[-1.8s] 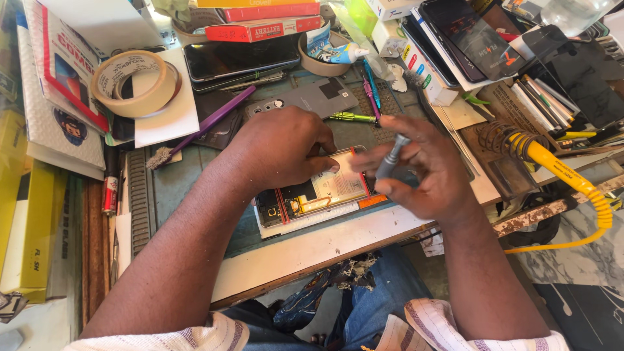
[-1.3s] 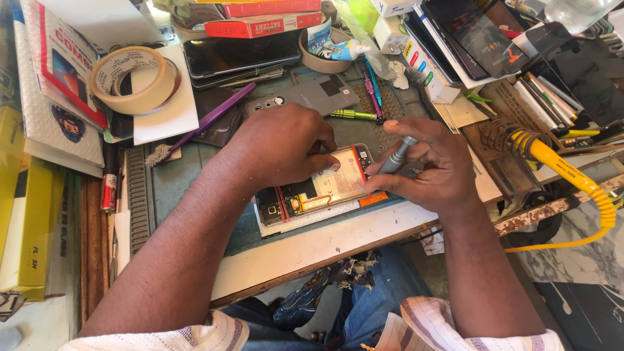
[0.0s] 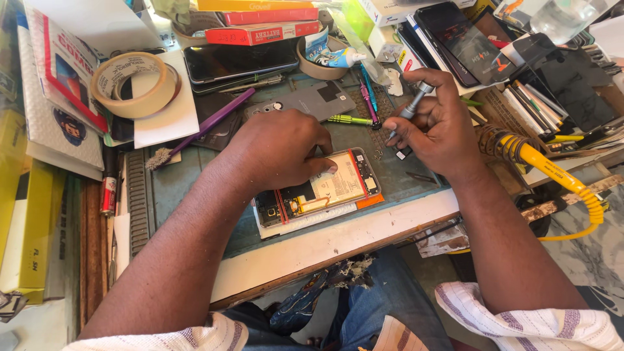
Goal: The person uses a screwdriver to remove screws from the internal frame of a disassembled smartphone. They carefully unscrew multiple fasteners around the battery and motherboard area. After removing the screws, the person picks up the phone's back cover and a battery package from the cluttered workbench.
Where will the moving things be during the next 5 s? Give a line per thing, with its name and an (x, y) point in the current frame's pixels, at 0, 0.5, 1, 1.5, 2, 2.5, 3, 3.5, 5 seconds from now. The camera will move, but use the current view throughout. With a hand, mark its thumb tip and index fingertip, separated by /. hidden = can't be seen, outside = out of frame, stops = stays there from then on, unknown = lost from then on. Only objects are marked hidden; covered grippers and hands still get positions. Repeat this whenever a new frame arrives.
silver-gray precision screwdriver: (409, 112) (414, 109) (399, 120) (392, 124) (393, 125) (390, 126) (386, 129) (384, 126) (380, 125)
right hand: (390, 122)/(409, 76) (397, 116)/(421, 71) (386, 129)/(408, 86) (380, 133)/(398, 94) (381, 134)/(399, 95) (376, 138)/(392, 93) (367, 143)/(377, 87) stops

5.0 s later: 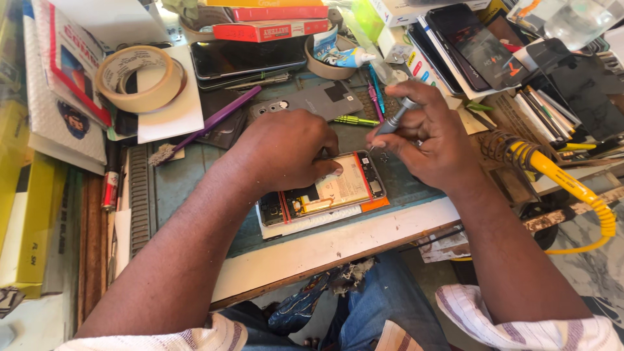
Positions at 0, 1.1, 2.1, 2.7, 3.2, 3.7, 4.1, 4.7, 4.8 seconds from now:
silver-gray precision screwdriver: (391, 125) (420, 106) (416, 110) (401, 119) (396, 122) (396, 123) (381, 127) stops
right hand: (379, 139)/(391, 84) (402, 109)/(432, 63) (398, 117)/(424, 74) (392, 124)/(415, 89) (385, 130)/(404, 92) (384, 132)/(403, 91) (372, 148)/(376, 83) (378, 139)/(379, 90) (370, 142)/(370, 88)

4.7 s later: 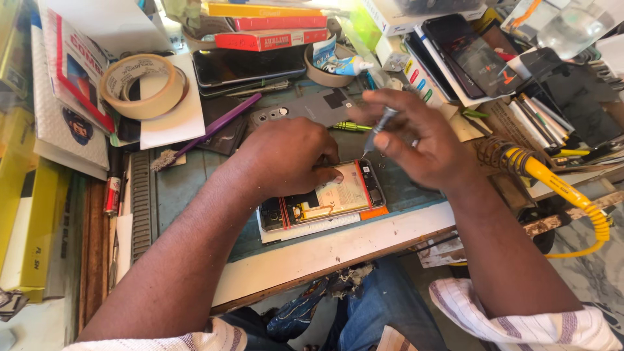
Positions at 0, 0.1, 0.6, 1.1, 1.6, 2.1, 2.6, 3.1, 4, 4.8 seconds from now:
silver-gray precision screwdriver: (376, 132) (374, 128) (377, 126) (378, 131) (413, 102) (405, 106) (416, 103) (407, 107) (399, 108) (411, 105)
left hand: (335, 182)/(326, 170) (334, 181)/(325, 170) (335, 180)/(326, 168) (336, 181)/(327, 167) (338, 173)/(334, 155) outside (363, 320)/(383, 266) (352, 228)/(354, 146) (336, 225)/(330, 160) (351, 163)/(352, 136)
right hand: (373, 143)/(374, 96) (365, 146)/(365, 93) (368, 142)/(367, 93) (365, 149)/(368, 101) (395, 109)/(416, 60) (385, 111)/(402, 61) (373, 109)/(389, 61) (389, 114)/(401, 64) (383, 119)/(390, 74) (396, 116)/(413, 66)

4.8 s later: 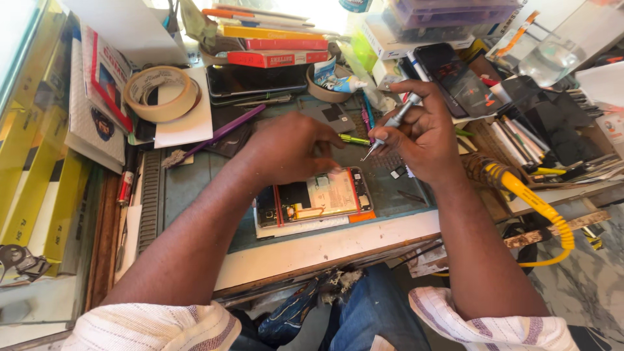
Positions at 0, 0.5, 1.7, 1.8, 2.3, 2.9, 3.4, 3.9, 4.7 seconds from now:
silver-gray precision screwdriver: (393, 123) (385, 127) (384, 124) (369, 128) (286, 168) (286, 174) (288, 176) (288, 175) (283, 184)
left hand: (337, 172)/(340, 148) (345, 169)/(350, 160) (314, 158)/(317, 152) (298, 160)/(302, 154) (278, 172)/(283, 162) (274, 172)/(283, 165) (277, 175)/(287, 161) (278, 175)/(285, 162) (280, 173)/(286, 169)
right hand: (379, 132)/(394, 89) (373, 134)/(390, 94) (371, 132)/(391, 93) (359, 137)/(374, 89) (288, 187)/(272, 137) (288, 191)/(272, 148) (289, 194)/(273, 152) (290, 191)/(273, 150) (283, 206)/(259, 167)

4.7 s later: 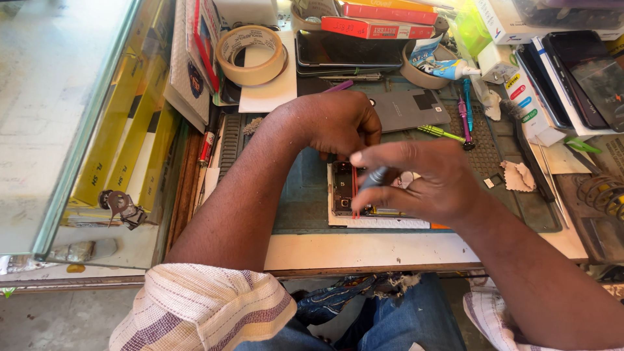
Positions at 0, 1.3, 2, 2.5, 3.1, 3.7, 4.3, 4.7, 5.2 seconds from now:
silver-gray precision screwdriver: (372, 179) (366, 196) (367, 197) (433, 126) (472, 92) (459, 99) stops
left hand: (361, 163)/(367, 159) (356, 160)/(366, 158) (367, 163)/(366, 160) (371, 161)/(371, 156) (386, 134)/(396, 131) (394, 141)/(394, 138) (386, 142)/(392, 139) (386, 141)/(393, 138) (388, 136)/(395, 136)
right hand: (366, 202)/(352, 156) (366, 214)/(354, 165) (361, 221)/(347, 166) (417, 145)/(441, 78) (464, 93)/(514, 43) (442, 103)/(485, 43) (436, 106)/(480, 42) (437, 106)/(480, 39) (440, 103)/(485, 36)

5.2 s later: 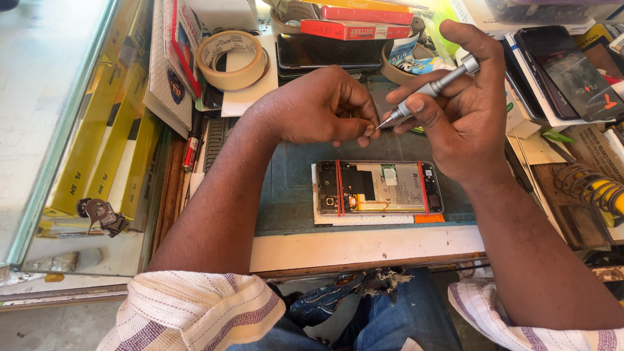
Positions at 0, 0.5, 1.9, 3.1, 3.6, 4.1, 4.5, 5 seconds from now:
silver-gray precision screwdriver: (427, 92) (427, 92) (332, 132) (334, 139) (337, 137) (339, 135) (327, 138) (332, 136)
left hand: (366, 133)/(373, 133) (371, 130)/(374, 132) (317, 157)/(317, 151) (318, 158)/(323, 155) stops
right hand: (413, 98)/(452, 31) (412, 97)/(451, 31) (321, 148)/(309, 84) (323, 146)/(314, 99) (323, 155)/(316, 99) (327, 155)/(319, 95) (331, 156)/(315, 105) (330, 146)/(324, 94)

